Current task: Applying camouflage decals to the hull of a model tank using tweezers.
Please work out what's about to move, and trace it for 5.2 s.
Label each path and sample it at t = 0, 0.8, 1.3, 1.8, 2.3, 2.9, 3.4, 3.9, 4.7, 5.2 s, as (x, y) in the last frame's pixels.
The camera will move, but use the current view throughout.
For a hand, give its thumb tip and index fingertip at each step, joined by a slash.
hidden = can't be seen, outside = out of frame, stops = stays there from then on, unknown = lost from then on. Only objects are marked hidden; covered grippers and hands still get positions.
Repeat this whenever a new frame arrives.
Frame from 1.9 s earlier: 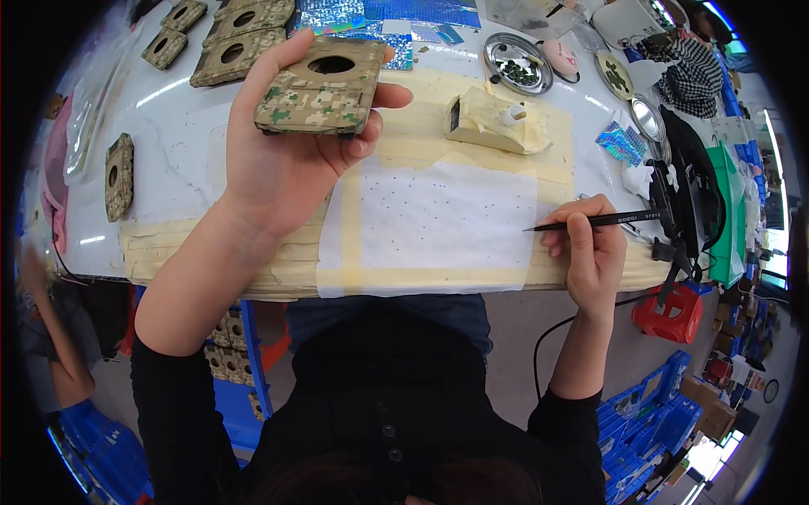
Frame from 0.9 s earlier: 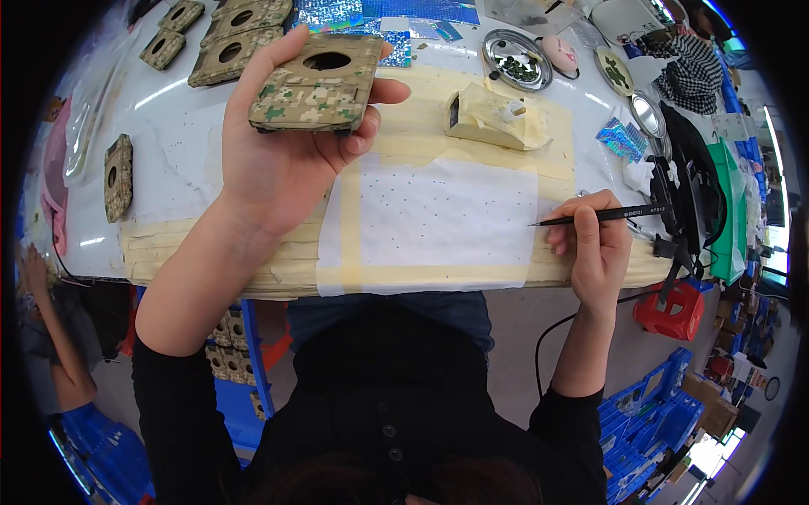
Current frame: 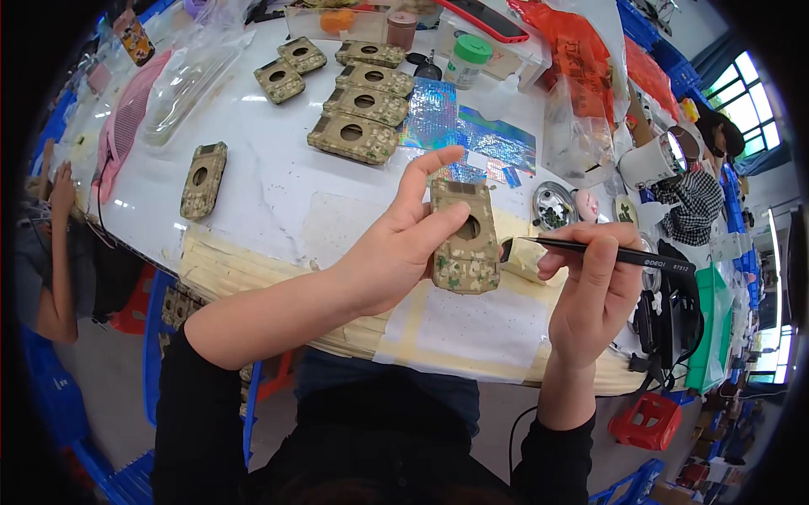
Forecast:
black tweezers: (607, 252) (587, 252) (586, 254) (583, 257) (583, 254) (588, 260) (586, 260) (585, 259) (576, 283) (572, 292)
camouflage model tank hull: (464, 237) (469, 277) (468, 279) (467, 278) (466, 277) (468, 272) (467, 272) (467, 272) (459, 251) (460, 251)
left hand: (461, 204)/(484, 193) (487, 241)/(497, 245) (487, 246)/(495, 249) (486, 249)/(489, 255) (486, 250)/(489, 253) (484, 268)/(484, 270) (483, 268)/(484, 269) (483, 268)/(483, 267) (469, 242)/(486, 211) (467, 248)/(486, 211)
right hand: (607, 243)/(579, 235) (577, 244)/(555, 233) (575, 246)/(554, 237) (571, 249)/(549, 241) (583, 243)/(555, 236) (579, 250)/(555, 248) (573, 250)/(550, 251) (571, 249)/(549, 250) (559, 279)/(535, 266) (527, 289)/(523, 268)

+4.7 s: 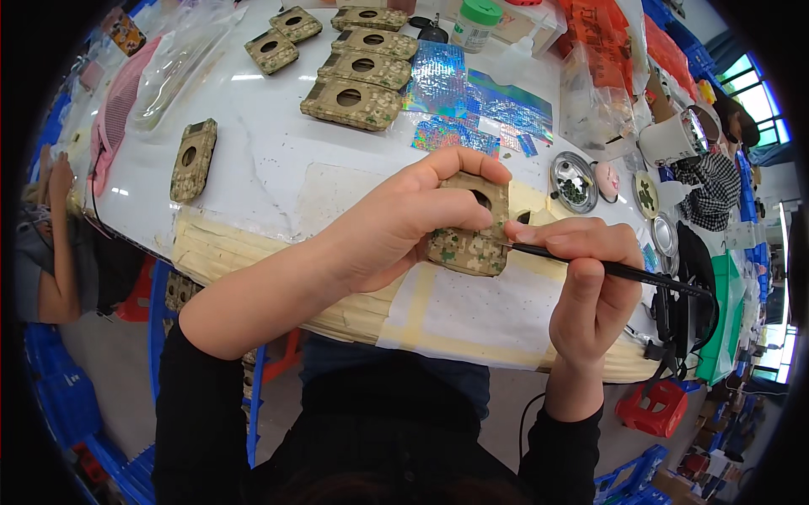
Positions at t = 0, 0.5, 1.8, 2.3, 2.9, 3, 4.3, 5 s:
black tweezers: (607, 268) (602, 278) (595, 290) (602, 279) stops
right hand: (590, 263)/(559, 244) (552, 272)/(547, 247) (536, 285)/(545, 251) (557, 280)/(552, 245) (550, 272)/(547, 246) stops

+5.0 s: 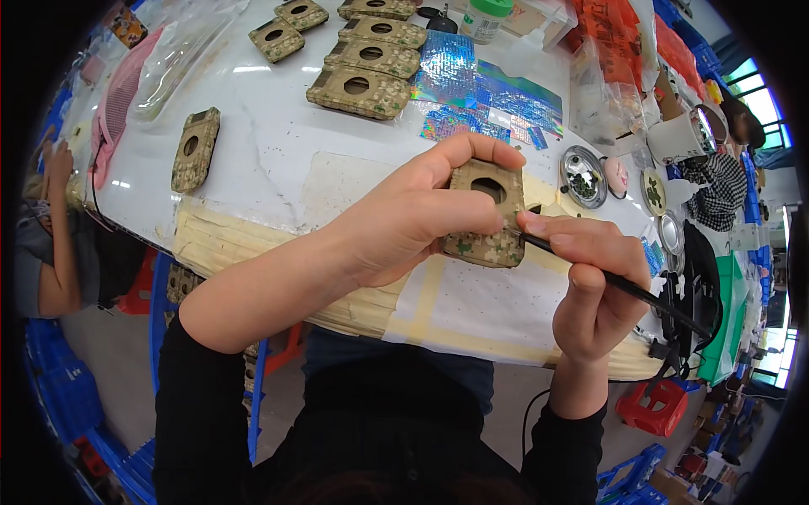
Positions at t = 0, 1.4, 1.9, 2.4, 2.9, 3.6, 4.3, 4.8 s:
black tweezers: (612, 279) (615, 275) (639, 269) (620, 284) (637, 293) (603, 270) (611, 269) (615, 267)
camouflage model tank hull: (485, 215) (483, 215) (482, 205) (481, 201) (476, 198) (481, 211) (485, 225) (470, 183)
left hand: (492, 221)/(515, 166) (491, 224)/(516, 168) (479, 180)/(514, 153) (484, 167)/(507, 140) (491, 178)/(502, 143) unknown
right hand: (560, 269)/(559, 240) (571, 275)/(563, 238) (621, 272)/(606, 233) (603, 245)/(615, 234) (619, 242)/(632, 236) (556, 236)/(563, 232) (583, 231)/(581, 226) (597, 226)/(610, 227)

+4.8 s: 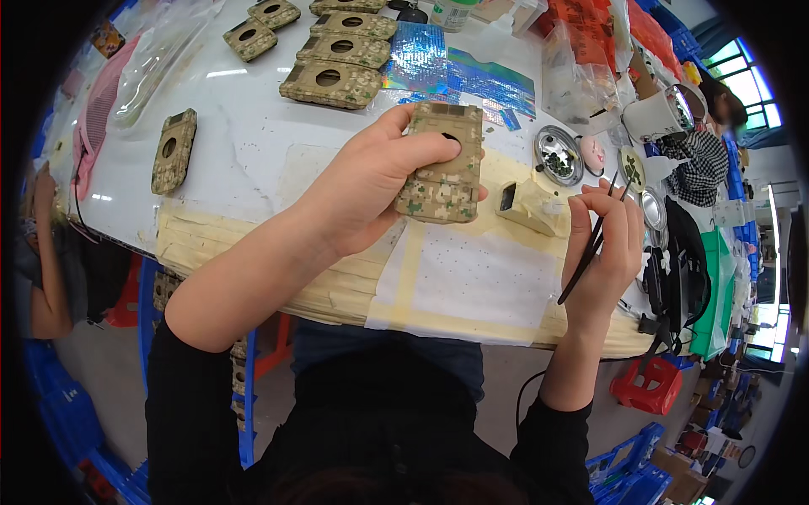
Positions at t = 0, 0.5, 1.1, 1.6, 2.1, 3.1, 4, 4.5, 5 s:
black tweezers: (594, 240) (546, 305) (517, 233) (514, 232) (514, 231) (596, 234) (573, 227) stops
camouflage model tank hull: (441, 164) (431, 137) (432, 140) (434, 142) (440, 160) (452, 200) stops
left hand: (451, 137)/(459, 116) (434, 114)/(441, 102) stops
right hand: (573, 201)/(586, 201) (532, 326)/(554, 238) (474, 233)/(472, 236) (470, 233)/(468, 235) (471, 231)/(469, 235) (517, 239)/(520, 217) (494, 236)/(496, 213) stops

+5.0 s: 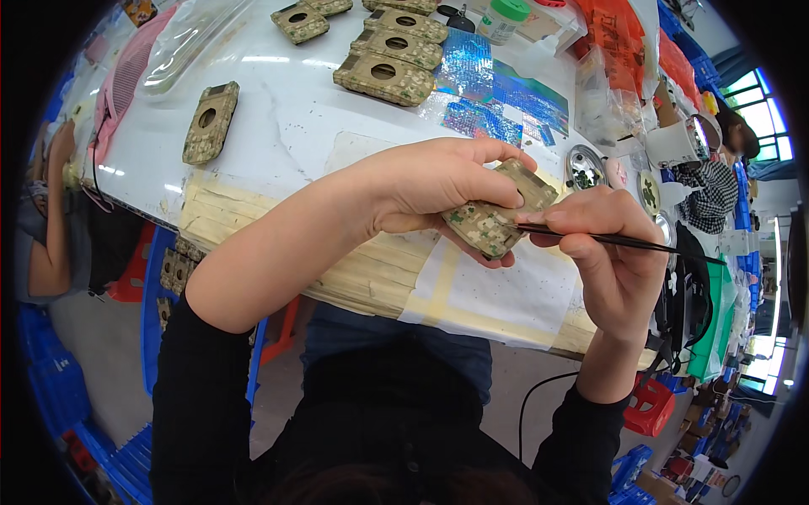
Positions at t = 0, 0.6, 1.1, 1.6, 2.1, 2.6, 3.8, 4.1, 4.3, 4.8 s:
black tweezers: (616, 240) (613, 241) (613, 240) (613, 240) (612, 240) hidden (664, 294) (668, 324) stops
camouflage model tank hull: (499, 210) (499, 210) (500, 210) (500, 210) (499, 211) (499, 211) (505, 204) (423, 170) (310, 138) (250, 115)
left hand: (519, 205)/(530, 180) (520, 209)/(530, 183) (525, 200)/(531, 176) (526, 202)/(532, 176) (526, 202)/(531, 177) (525, 205)/(531, 180) (522, 193)/(530, 164) (431, 152)/(440, 115) (312, 126)/(311, 87) (252, 100)/(236, 72)

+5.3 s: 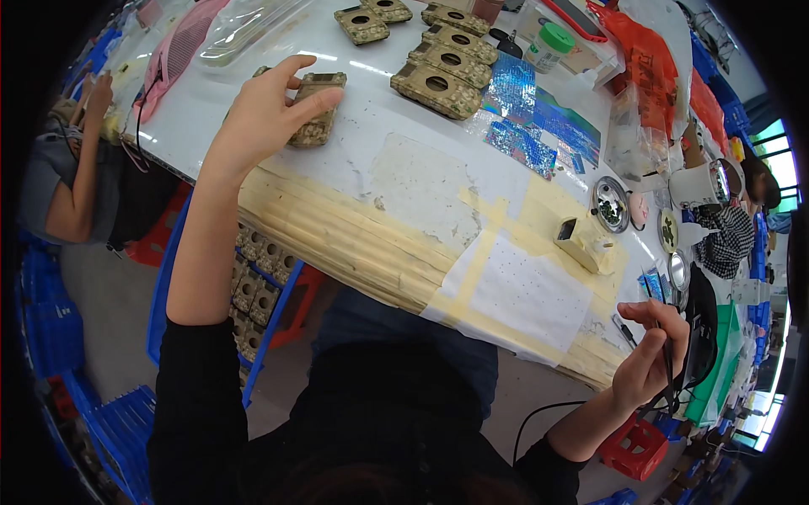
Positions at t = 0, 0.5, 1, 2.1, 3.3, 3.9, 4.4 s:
black tweezers: (665, 343) (661, 338) (654, 338) (671, 375) (673, 359) (656, 384) (649, 360)
camouflage model tank hull: (316, 110) (316, 110) (316, 110) (148, 200) hidden hidden hidden
camouflage model tank hull: (259, 76) (259, 76) (259, 76) (137, 191) hidden hidden hidden
camouflage model tank hull: (362, 24) (362, 24) (362, 24) (362, 24) (362, 24) (354, 34) (329, 80)
left hand: (332, 89)/(312, 61) (206, 58)/(214, 59) (216, 68)/(229, 77) (157, 205)/(130, 187) (147, 275)/(140, 275) (376, 32)/(343, 28) (297, 28)/(296, 22)
right hand: (659, 332)/(653, 302) (659, 328)/(650, 300) (649, 329)/(641, 303) (672, 352)/(665, 326) (677, 355)/(665, 333) (658, 377)/(647, 368) (649, 353)/(638, 347)

